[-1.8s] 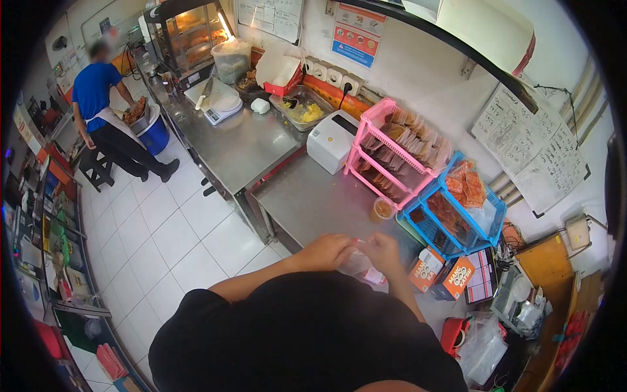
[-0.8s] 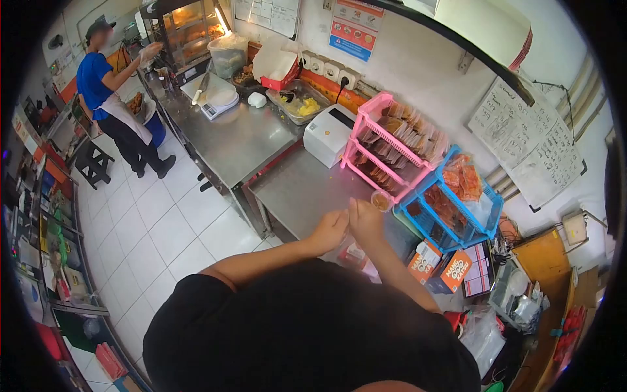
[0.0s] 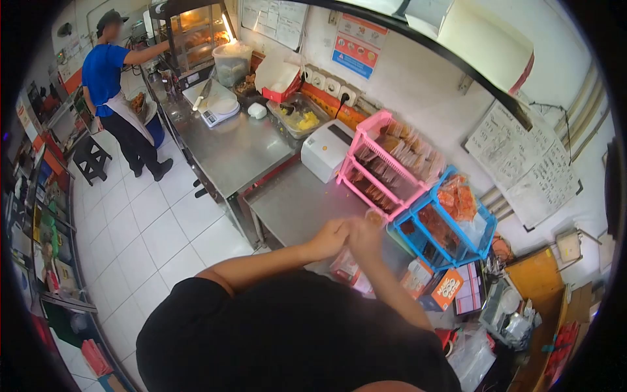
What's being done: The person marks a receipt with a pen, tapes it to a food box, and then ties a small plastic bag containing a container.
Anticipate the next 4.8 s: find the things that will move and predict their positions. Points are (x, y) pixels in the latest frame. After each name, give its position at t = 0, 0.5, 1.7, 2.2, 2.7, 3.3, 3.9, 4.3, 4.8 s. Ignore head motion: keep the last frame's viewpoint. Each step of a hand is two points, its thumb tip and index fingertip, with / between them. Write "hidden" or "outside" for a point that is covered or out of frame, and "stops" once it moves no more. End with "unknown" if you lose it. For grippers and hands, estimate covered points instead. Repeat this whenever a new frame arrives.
small clear plastic bag: (347, 255) (351, 253) (342, 267) (316, 263) (310, 259) (335, 265) (346, 261) (347, 256) (348, 263)
left hand: (350, 220)/(356, 231) (347, 233)/(340, 237) (334, 267)/(328, 266) (327, 268)/(324, 252) (306, 259)/(307, 254) (337, 250)/(332, 247) (337, 249)/(342, 248) (339, 254)/(337, 254) (346, 250)/(345, 253)
right hand: (349, 222)/(349, 225) (354, 237)/(361, 225) (350, 265)/(359, 264) (349, 267)/(349, 268) (348, 260)/(347, 262) (339, 260)/(344, 247) (365, 251)/(359, 259) (347, 259)/(355, 251) (357, 248)/(355, 249)

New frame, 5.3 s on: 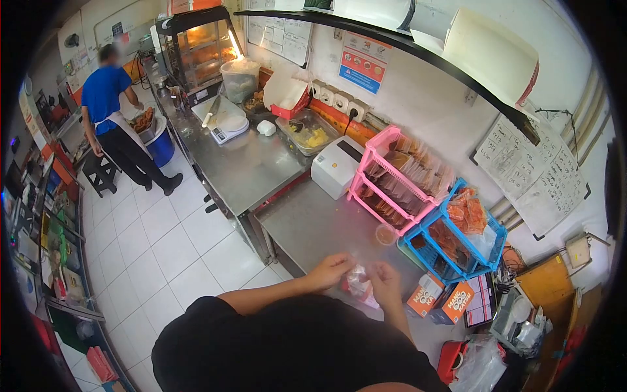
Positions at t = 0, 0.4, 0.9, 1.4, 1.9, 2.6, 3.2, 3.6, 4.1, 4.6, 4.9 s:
small clear plastic bag: (358, 278) (341, 294) (344, 283) (345, 281) (354, 285) (362, 279) (346, 291) (344, 282) (364, 282) (360, 290) (359, 287)
left hand: (354, 261)/(357, 267) (355, 255)/(362, 264) (358, 242)/(362, 255) (363, 237)/(363, 251) (368, 247)/(370, 260) (365, 266)/(356, 265) (354, 279)/(345, 277) (355, 259)/(354, 257) (360, 290)/(356, 289) (359, 289)/(356, 285) (357, 290)/(355, 284)
right hand: (367, 269)/(365, 269) (351, 266)/(351, 272) (358, 245)/(355, 249) (364, 245)/(359, 247) (369, 253)/(366, 263) (366, 267)/(376, 249) (353, 285)/(351, 284) (356, 288)/(354, 288) (364, 287)/(365, 284) (361, 288)/(361, 283) (361, 284)/(360, 282)

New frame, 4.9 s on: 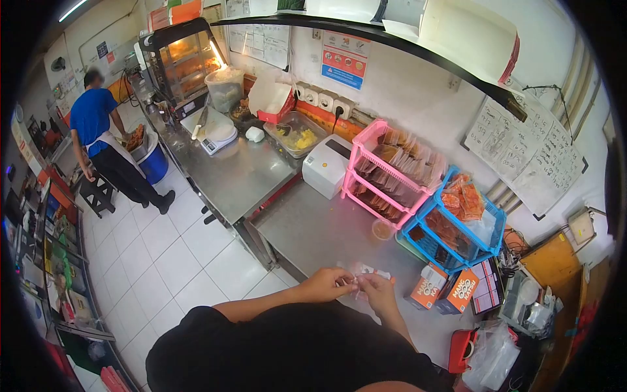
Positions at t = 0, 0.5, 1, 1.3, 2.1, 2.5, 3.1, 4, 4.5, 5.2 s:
small clear plastic bag: (357, 284) (356, 292) (358, 290) (354, 290) (354, 289) (355, 291) (351, 295) (359, 276) (366, 266) (380, 286)
left hand: (354, 288)/(352, 282) (355, 289)/(355, 280) (357, 294)/(359, 281) (356, 296)/(357, 284) (352, 296)/(357, 281) (352, 294)/(358, 279) (351, 290)/(355, 282) (359, 271)/(362, 269) (361, 279)/(357, 277) (378, 274)/(378, 272)
right hand: (359, 281)/(357, 280) (357, 283)/(357, 280) (359, 284)/(358, 284) (357, 283)/(357, 286) (352, 285)/(350, 286) (354, 286)/(352, 287) (354, 283)/(353, 287) (362, 280)/(365, 276) (372, 275)/(368, 276) (387, 293)/(387, 292)

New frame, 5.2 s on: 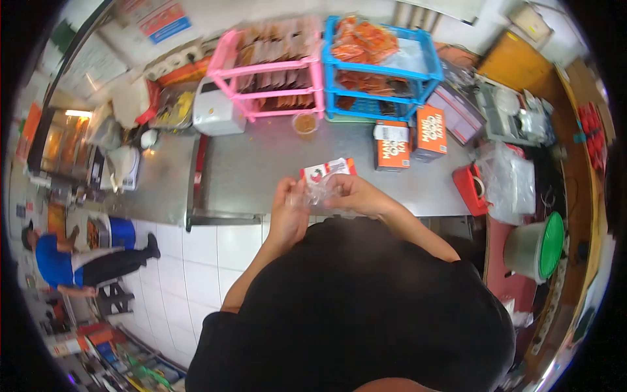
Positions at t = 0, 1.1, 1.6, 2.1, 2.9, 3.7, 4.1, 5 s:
small clear plastic bag: (315, 194) (464, 212) (463, 205) (449, 207) (452, 207) (434, 191) (383, 170) (278, 171)
left hand: (303, 184)/(302, 181) (450, 214)/(455, 206) (459, 210)/(460, 206) (446, 198)/(440, 210) (450, 196)/(444, 192) (420, 183)/(419, 179) (370, 162)/(375, 152) (262, 158)/(274, 162)
right hand: (328, 197)/(330, 195) (470, 222)/(474, 222) (468, 219)/(468, 219) (452, 212)/(449, 219) (459, 200)/(464, 198) (454, 184)/(451, 177) (395, 160)/(399, 151) (288, 142)/(285, 129)

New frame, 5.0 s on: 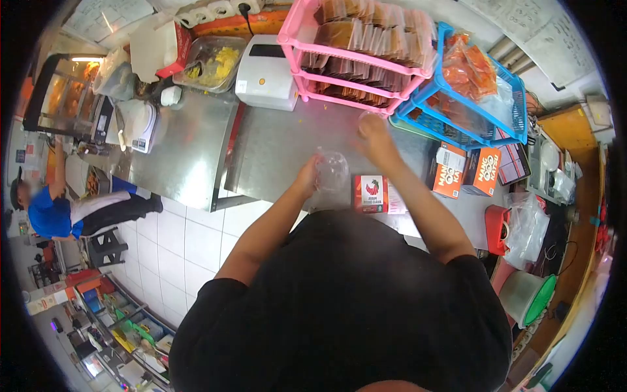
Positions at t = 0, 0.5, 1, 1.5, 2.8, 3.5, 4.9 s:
small clear plastic bag: (331, 171) (322, 175) (325, 178) (323, 172) (334, 186) (339, 194) (332, 194)
small lidded cup of brown sauce: (371, 123) (331, 163) (328, 171) (328, 168) (331, 180) hidden (332, 196)
left hand: (316, 153)/(328, 159) (304, 153)/(322, 158) (307, 168)/(303, 158) (298, 153)/(302, 156) (320, 187)/(314, 176) (339, 200)/(340, 194) (328, 185)/(334, 179)
right hand: (358, 149)/(358, 133) (331, 177)/(326, 138) (338, 182)/(338, 157) (346, 187)/(349, 177) (342, 190)/(345, 186) (329, 176)/(330, 174) (337, 185)/(337, 183)

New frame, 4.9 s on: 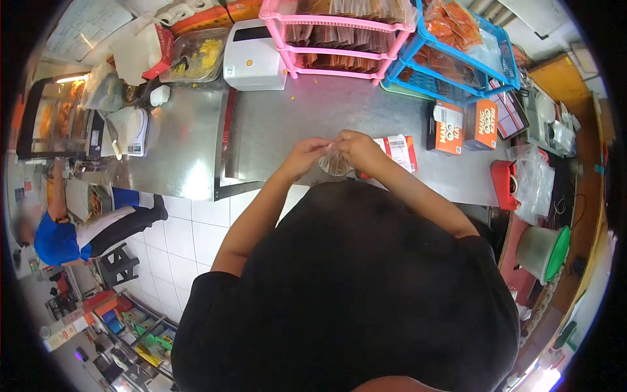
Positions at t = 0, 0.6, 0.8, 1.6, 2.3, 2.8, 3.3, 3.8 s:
small clear plastic bag: (335, 159) (335, 154) (335, 152) (337, 154) (342, 158) (341, 161) (346, 153) (367, 144)
small lidded cup of brown sauce: (335, 162) (335, 155) (335, 154) (339, 158) (342, 161) (341, 162) (346, 154) (367, 146)
red and white food box with receipt: (389, 156) (389, 156) (389, 156) (389, 156) (389, 156) (389, 156) (386, 157) (390, 118)
left hand: (329, 150)/(335, 143) (310, 131)/(309, 131) (319, 130)/(323, 132) (337, 146)/(336, 144) (335, 158)/(337, 140) (333, 152)/(335, 150) (322, 144)/(314, 122) (363, 163)/(354, 129)
right hand: (339, 149)/(338, 147) (354, 174)/(358, 172) (352, 158)/(355, 161) (333, 154)/(328, 142) (342, 160)/(343, 156) (344, 152)/(347, 147) (377, 180)/(377, 157) (412, 145)/(418, 120)

